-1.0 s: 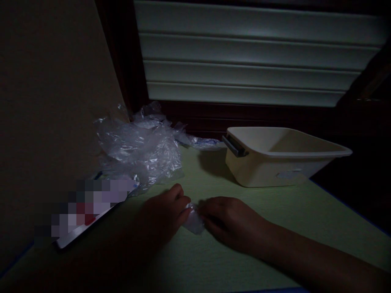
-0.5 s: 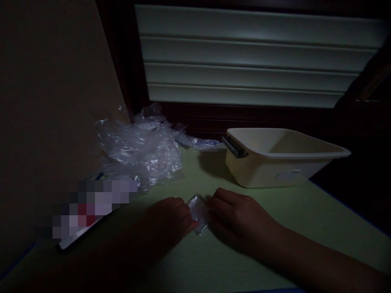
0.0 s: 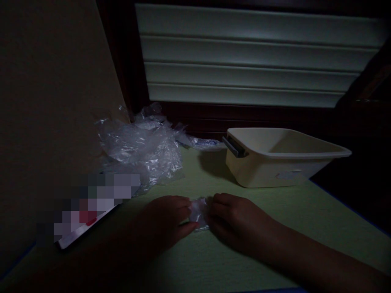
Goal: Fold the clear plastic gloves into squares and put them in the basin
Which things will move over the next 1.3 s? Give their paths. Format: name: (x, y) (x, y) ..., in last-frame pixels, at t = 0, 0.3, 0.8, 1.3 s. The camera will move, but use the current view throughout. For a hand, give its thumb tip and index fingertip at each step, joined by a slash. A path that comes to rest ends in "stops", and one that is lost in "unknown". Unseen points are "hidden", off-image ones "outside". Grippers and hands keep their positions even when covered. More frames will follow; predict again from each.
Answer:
folded clear plastic glove: (200, 214) (204, 218) (203, 204) (199, 198)
left hand: (195, 225)/(196, 217) (198, 226)/(199, 219) (199, 216)/(198, 202) (199, 206)/(197, 208)
right hand: (210, 221)/(207, 223) (205, 205)/(200, 199) (210, 196)/(213, 200) (209, 186)/(205, 187)

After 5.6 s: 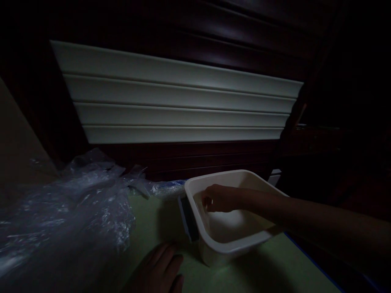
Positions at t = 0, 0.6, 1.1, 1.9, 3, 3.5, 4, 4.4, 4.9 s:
right hand: (211, 210)/(205, 209) (144, 241)/(143, 239) outside/(68, 286) (83, 271)/(96, 254) outside outside unknown

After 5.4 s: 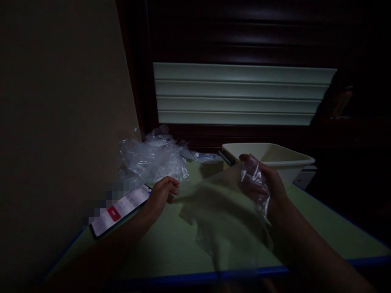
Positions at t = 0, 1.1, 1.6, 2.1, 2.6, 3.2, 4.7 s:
clear plastic glove: (223, 210) (197, 223) (202, 223) (216, 232) (212, 229) (208, 223) (207, 207)
left hand: (174, 187)/(178, 184) (185, 181)/(184, 186) (182, 180)/(181, 186) (196, 210)/(199, 189) (202, 223)/(195, 197) (198, 219)/(186, 194) (197, 215)/(198, 193)
right hand: (249, 156)/(247, 164) (209, 177)/(209, 174) (214, 179)/(216, 181) (211, 184)/(211, 182) (203, 187)/(199, 176) (208, 187)/(212, 175) (206, 216)/(201, 194)

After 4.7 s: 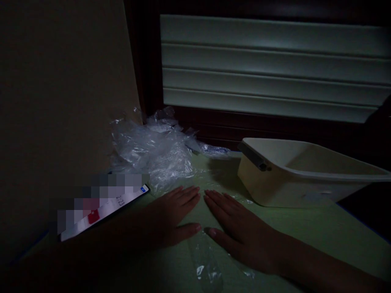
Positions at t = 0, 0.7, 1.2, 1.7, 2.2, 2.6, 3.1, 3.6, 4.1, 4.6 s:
clear plastic glove: (211, 220) (213, 225) (219, 226) (219, 229) (219, 229) (217, 229) (219, 226) (219, 224) (218, 227) (220, 231)
left hand: (196, 229)/(201, 197) (192, 241)/(196, 200) (191, 242)/(196, 204) (194, 261)/(207, 226) (201, 240)/(198, 245) (193, 230)/(190, 230) (210, 265)/(196, 260) (203, 260)/(199, 247) (204, 260)/(196, 250) (201, 270)/(201, 262)
right hand: (209, 234)/(205, 199) (229, 252)/(214, 212) (224, 285)/outside (232, 245)/(229, 255) (226, 225)/(225, 231) (234, 233)/(222, 227) (220, 263)/(198, 234) outside/(202, 235) (227, 259)/(211, 220) (235, 242)/(222, 247)

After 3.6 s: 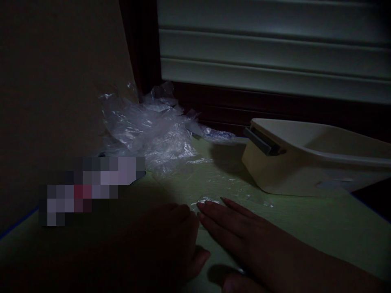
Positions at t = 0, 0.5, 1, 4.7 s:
left hand: (200, 245)/(196, 232) (201, 245)/(192, 235) (198, 255)/(197, 247) (218, 279)/(212, 232)
right hand: outside/(199, 221) (226, 247)/(210, 205) (237, 230)/(222, 234) (222, 240)/(218, 258)

